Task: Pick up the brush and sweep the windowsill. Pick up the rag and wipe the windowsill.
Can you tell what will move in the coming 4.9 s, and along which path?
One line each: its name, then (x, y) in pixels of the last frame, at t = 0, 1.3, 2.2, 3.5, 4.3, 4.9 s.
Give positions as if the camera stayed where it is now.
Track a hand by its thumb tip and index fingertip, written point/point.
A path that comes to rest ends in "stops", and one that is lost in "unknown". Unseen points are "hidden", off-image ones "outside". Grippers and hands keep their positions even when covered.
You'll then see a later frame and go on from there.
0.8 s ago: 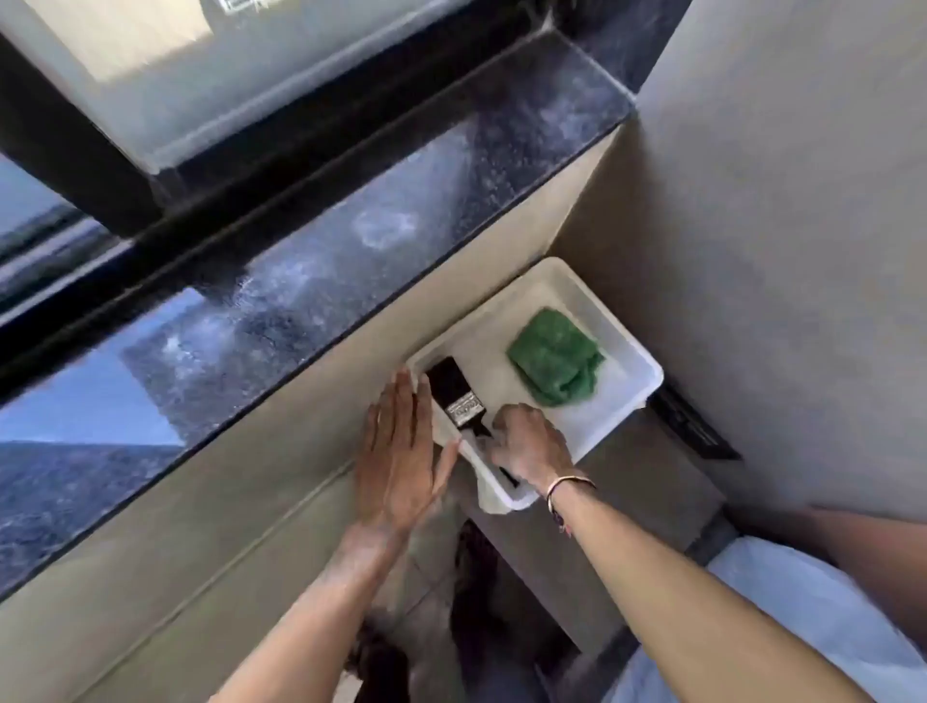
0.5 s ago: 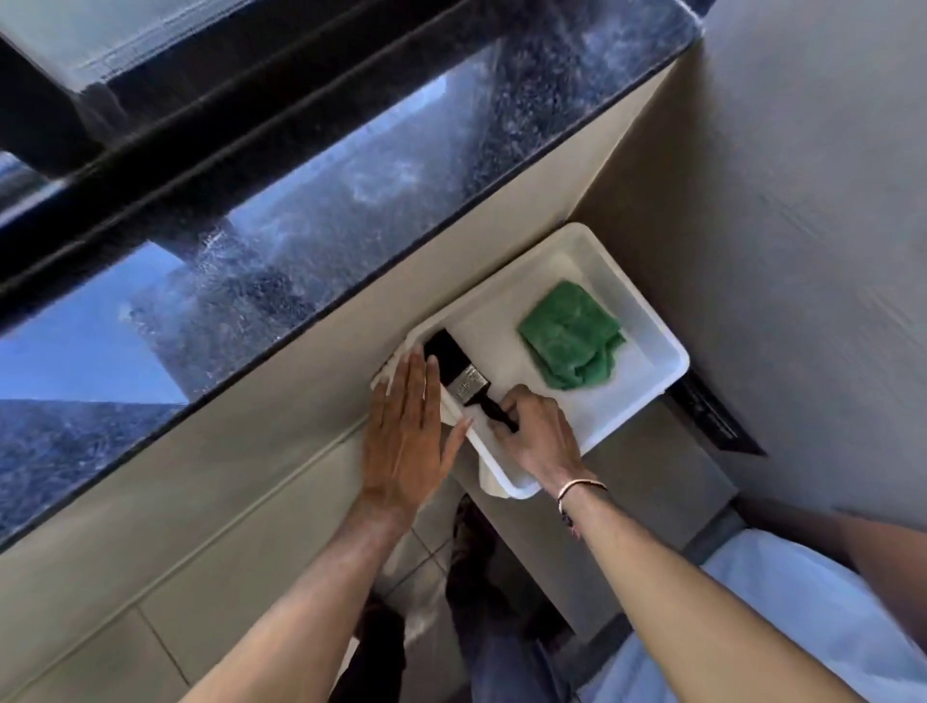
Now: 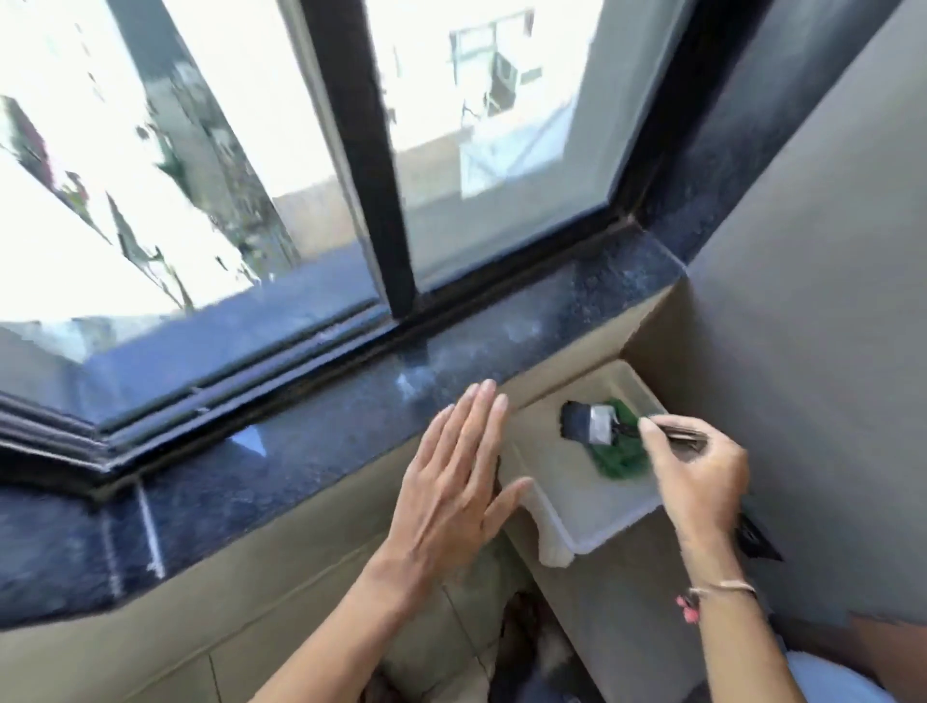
black paintbrush with metal band: (601, 425) (255, 320) (589, 295) (601, 273) stops
green rag: (620, 452) (620, 452) (620, 452) (600, 416) (585, 398) (295, 308)
left hand: (520, 463)/(490, 394) (215, 432)/(168, 383) (355, 387)/(299, 319) (543, 442)/(517, 387) (478, 461)/(436, 405) (208, 457)/(136, 415)
right hand: (645, 424)/(648, 422) (269, 263)/(280, 271) (660, 315)/(680, 326) (585, 445)/(599, 405) (578, 411)/(587, 379) (297, 332)/(306, 288)

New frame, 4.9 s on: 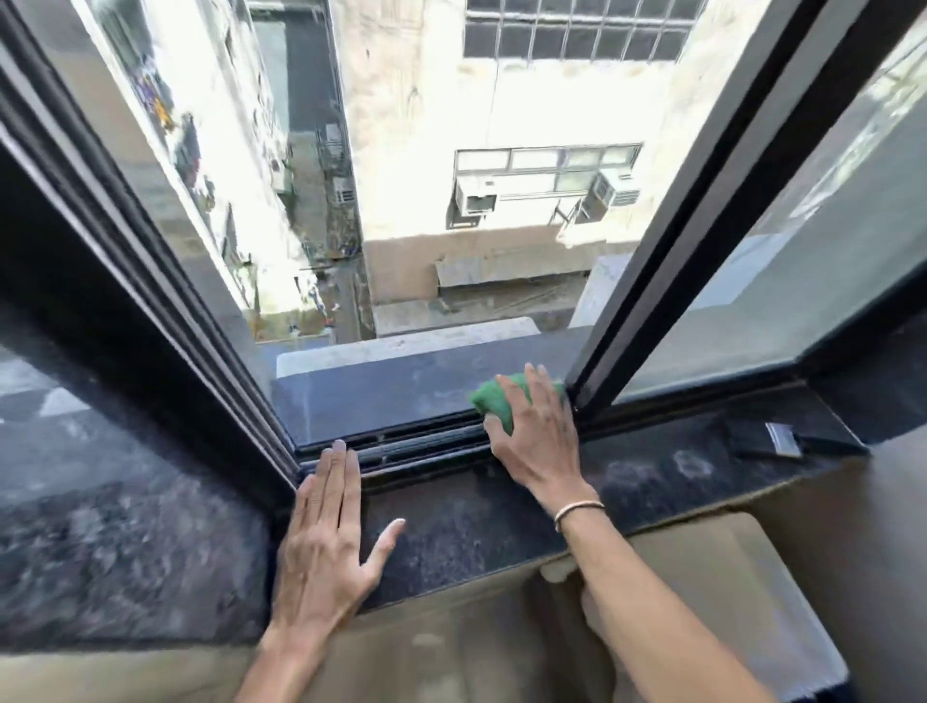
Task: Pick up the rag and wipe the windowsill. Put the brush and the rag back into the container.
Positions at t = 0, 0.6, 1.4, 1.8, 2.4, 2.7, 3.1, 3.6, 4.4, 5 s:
black paintbrush with metal band: (782, 439) (782, 439) (782, 439) (782, 439) (782, 439) (782, 439) (782, 439) (782, 439) (780, 441) (773, 609)
green rag: (503, 397) (414, 424) (676, 439) (517, 504) (460, 518) (624, 474) (785, 580) (694, 617) (747, 624) (747, 624)
left hand: (392, 517)/(342, 455) (364, 523)/(338, 460) (414, 516)/(376, 455) (395, 514)/(377, 462) (375, 514)/(374, 463) (380, 518)/(372, 467) (672, 575)/(664, 544) (678, 599)/(670, 576) (791, 473)/(769, 403) (716, 630)/(688, 570)
right hand: (493, 417)/(505, 377) (403, 444)/(410, 413) (647, 447)/(654, 421) (484, 541)/(486, 506) (427, 551)/(435, 513) (609, 493)/(613, 470) (812, 545)/(755, 526) (706, 597)/(690, 609) (819, 451)/(804, 429) (802, 663)/(796, 638)

